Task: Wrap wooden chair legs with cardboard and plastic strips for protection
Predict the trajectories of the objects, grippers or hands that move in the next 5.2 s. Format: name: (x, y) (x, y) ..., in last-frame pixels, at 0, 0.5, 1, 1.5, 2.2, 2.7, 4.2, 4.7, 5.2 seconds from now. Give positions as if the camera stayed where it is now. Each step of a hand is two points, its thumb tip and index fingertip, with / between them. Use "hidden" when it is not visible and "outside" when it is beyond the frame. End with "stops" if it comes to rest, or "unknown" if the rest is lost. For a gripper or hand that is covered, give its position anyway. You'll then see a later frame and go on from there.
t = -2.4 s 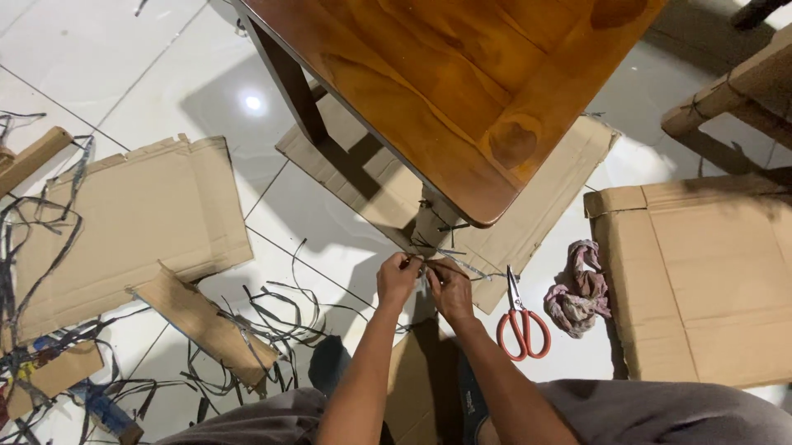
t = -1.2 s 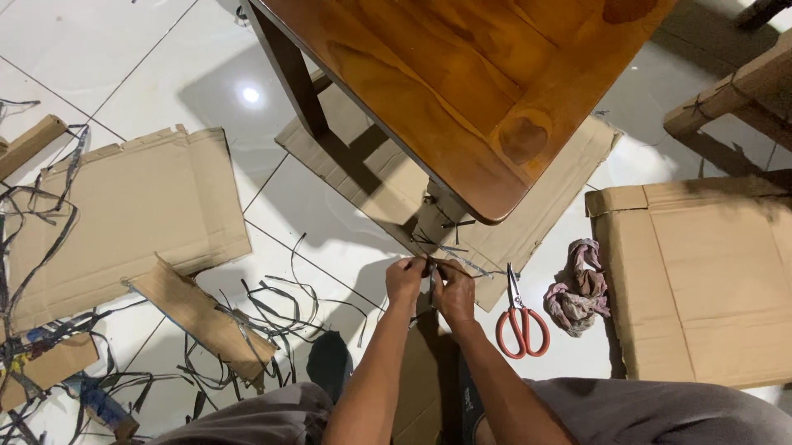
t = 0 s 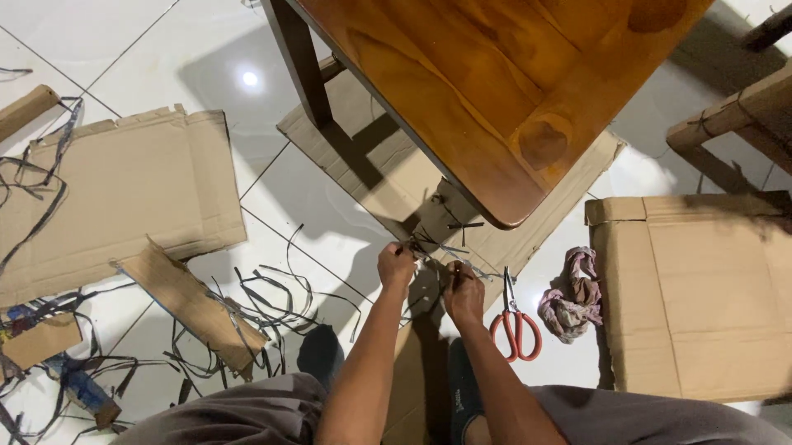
red-handled scissors: (512, 318) (512, 318) (512, 318) (515, 308) (517, 313) (504, 310) (438, 304) (435, 297) (416, 304)
thin black plastic strip: (428, 257) (428, 261) (429, 262) (437, 262) (401, 270) (385, 269) (403, 267) (398, 269) (357, 275)
left hand: (407, 252)/(410, 250) (403, 247)/(410, 245) (408, 243)/(413, 241) (449, 278)/(448, 284) (390, 284)/(393, 306) (366, 282)/(369, 290) (394, 283)/(403, 282) (392, 283)/(402, 281) (350, 275)/(359, 268)
right hand: (451, 275)/(450, 268) (444, 286)/(436, 278) (443, 298)/(437, 289) (508, 308)/(517, 304) (506, 319)/(518, 321) (492, 321)/(504, 313) (434, 313)/(430, 306) (430, 304)/(425, 298) (411, 327)/(407, 308)

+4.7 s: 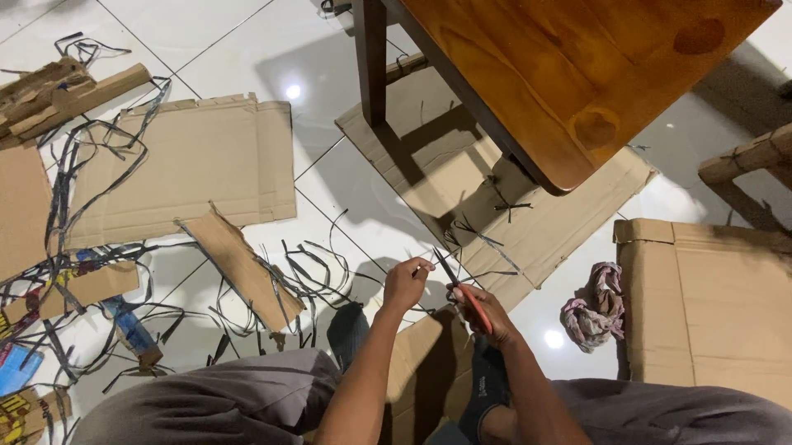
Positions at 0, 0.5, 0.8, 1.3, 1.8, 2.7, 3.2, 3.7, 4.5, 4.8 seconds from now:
polished wooden chair: (579, 56) (579, 56) (579, 56) (579, 56) (579, 56) (579, 56) outside outside outside (651, 5)
red-handled scissors: (460, 290) (442, 296) (412, 315) (392, 317) (410, 324) stops
thin black plastic strip: (429, 260) (393, 259) (328, 225) (211, 222) hidden hidden hidden hidden hidden hidden
large flat cardboard sheet: (489, 198) (489, 198) (489, 198) (489, 198) (489, 198) (489, 198) (489, 198) (489, 198) (543, 191) (543, 184)
left hand: (423, 271)/(432, 271) (386, 258)/(395, 253) (304, 219)/(309, 215) (166, 256)/(168, 249) (229, 295)/(210, 313) (355, 137)/(344, 113) outside/(435, 18) outside/(486, 18) (632, 87)/(609, 149) (488, 126)/(491, 128)
right hand: (458, 294)/(453, 289) (438, 313)/(435, 297) (412, 337)/(416, 307) (381, 336)/(389, 340) (401, 310)/(405, 297) (659, 123)/(666, 126) (633, 128)/(684, 119) (654, 119)/(705, 104) outside outside

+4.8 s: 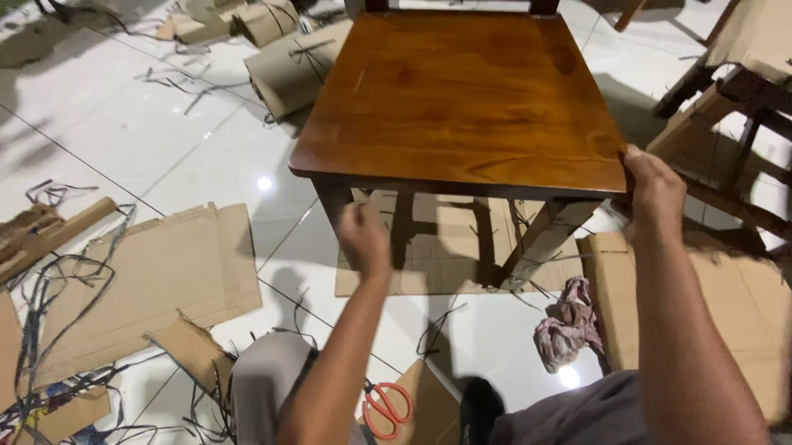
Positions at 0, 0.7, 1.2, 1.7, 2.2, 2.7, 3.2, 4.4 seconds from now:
polished wooden chair: (458, 105) (463, 103) (453, 85) (447, 100) (460, 117) (433, 135) (446, 110) (454, 97)
large flat cardboard sheet: (452, 245) (452, 245) (452, 245) (452, 245) (461, 255) (456, 267) (419, 225) (419, 225)
left hand: (366, 206)/(374, 206) (315, 196)/(325, 184) (307, 174)/(318, 165) (305, 184)/(320, 173) (336, 233)/(347, 220) (348, 279)/(356, 278) (367, 233)/(378, 225) (410, 245)/(404, 237)
right hand: (631, 160)/(632, 149) (625, 167)/(639, 166) (619, 135)/(637, 129) (603, 155)/(620, 149) (637, 134)/(652, 128) (619, 109)/(627, 99) (588, 124)/(609, 116) (525, 162)/(517, 163)

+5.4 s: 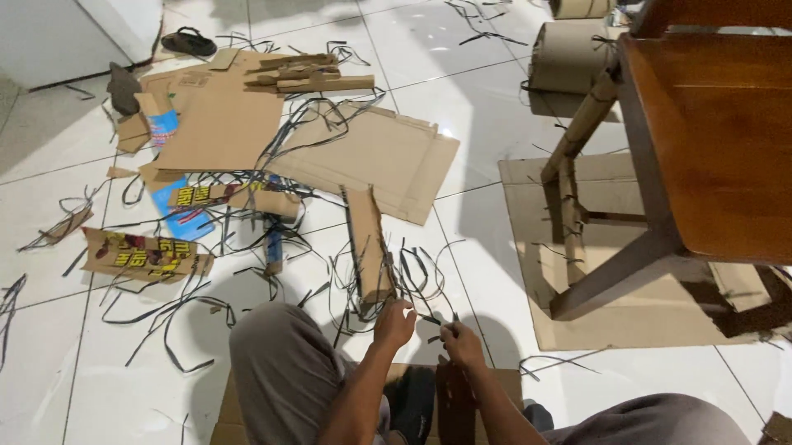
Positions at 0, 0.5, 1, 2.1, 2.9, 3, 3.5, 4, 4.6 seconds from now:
red-handled scissors: (458, 346) (463, 348) (468, 347) (452, 330) (479, 352) stops
narrow folded cardboard strip: (368, 247) (367, 249) (370, 250) (415, 271) (415, 277) (413, 277) (362, 250) (287, 270) (305, 251)
left hand: (414, 312)/(411, 308) (408, 311)/(404, 297) (382, 310)/(377, 308) (421, 344)/(422, 340) (394, 331)/(387, 334) (391, 327)/(387, 330) (355, 316)/(352, 314) (328, 330)/(310, 326) (333, 321)/(332, 315)
right hand: (443, 330)/(444, 333) (454, 354)/(457, 351) (453, 358)/(455, 358) (445, 321)/(446, 320) (445, 346)/(445, 339) (444, 347)/(445, 343) (443, 344)/(444, 340) (432, 350)/(435, 345) (434, 343)/(435, 339)

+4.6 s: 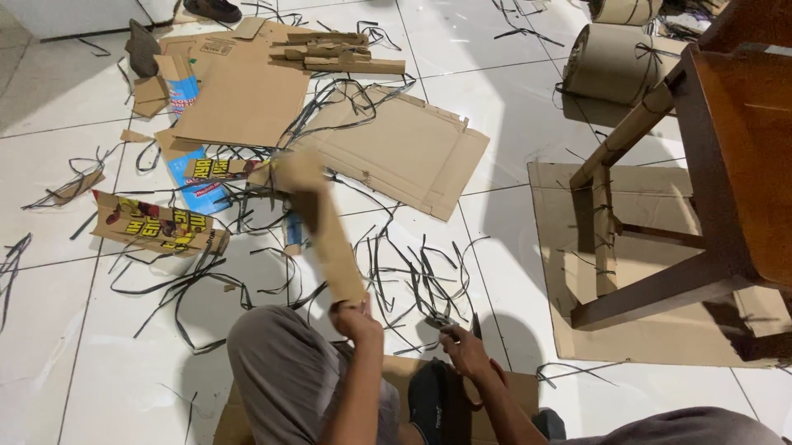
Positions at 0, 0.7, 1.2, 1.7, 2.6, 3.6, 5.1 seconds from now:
red-handled scissors: (480, 350) (490, 382) stops
narrow folded cardboard strip: (322, 229) (510, 277) (637, 309) (658, 287) (662, 291) (677, 284) (667, 291)
left hand: (344, 302)/(342, 296) (455, 315)/(458, 310) (611, 321)/(607, 268) (681, 308)/(659, 285) (688, 303)/(687, 276) (650, 274)/(674, 258) (628, 266)/(653, 270)
right hand: (442, 336)/(442, 332) (514, 308)/(517, 282) (609, 336)/(625, 320) (625, 312)/(655, 303) (700, 324)/(715, 304) (683, 292)/(680, 285) (685, 295)/(685, 309)

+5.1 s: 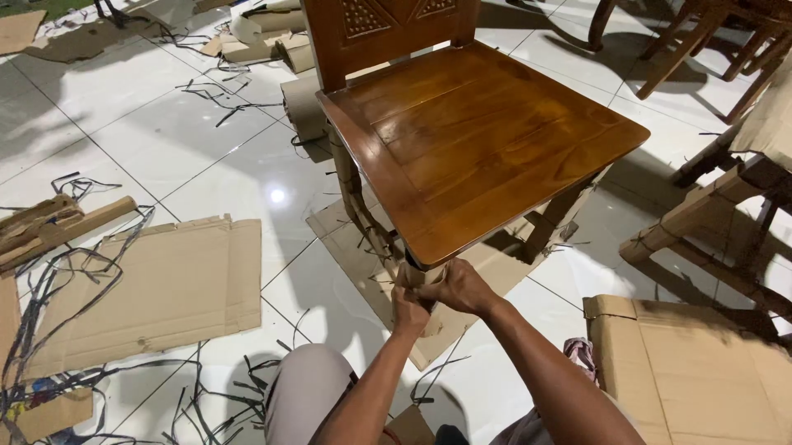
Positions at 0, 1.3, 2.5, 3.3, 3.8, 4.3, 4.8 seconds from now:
left hand: (400, 272)/(419, 262) (402, 273)/(409, 256) (399, 258)/(413, 260) (400, 264)/(415, 257) (404, 264)/(422, 271) (403, 258)/(416, 254) (430, 269)/(419, 250)
right hand: (415, 294)/(427, 300) (410, 289)/(431, 274) (403, 292)/(433, 269) (405, 287)/(434, 272) (404, 290)/(432, 275) (406, 292)/(430, 281) (402, 284)/(428, 267)

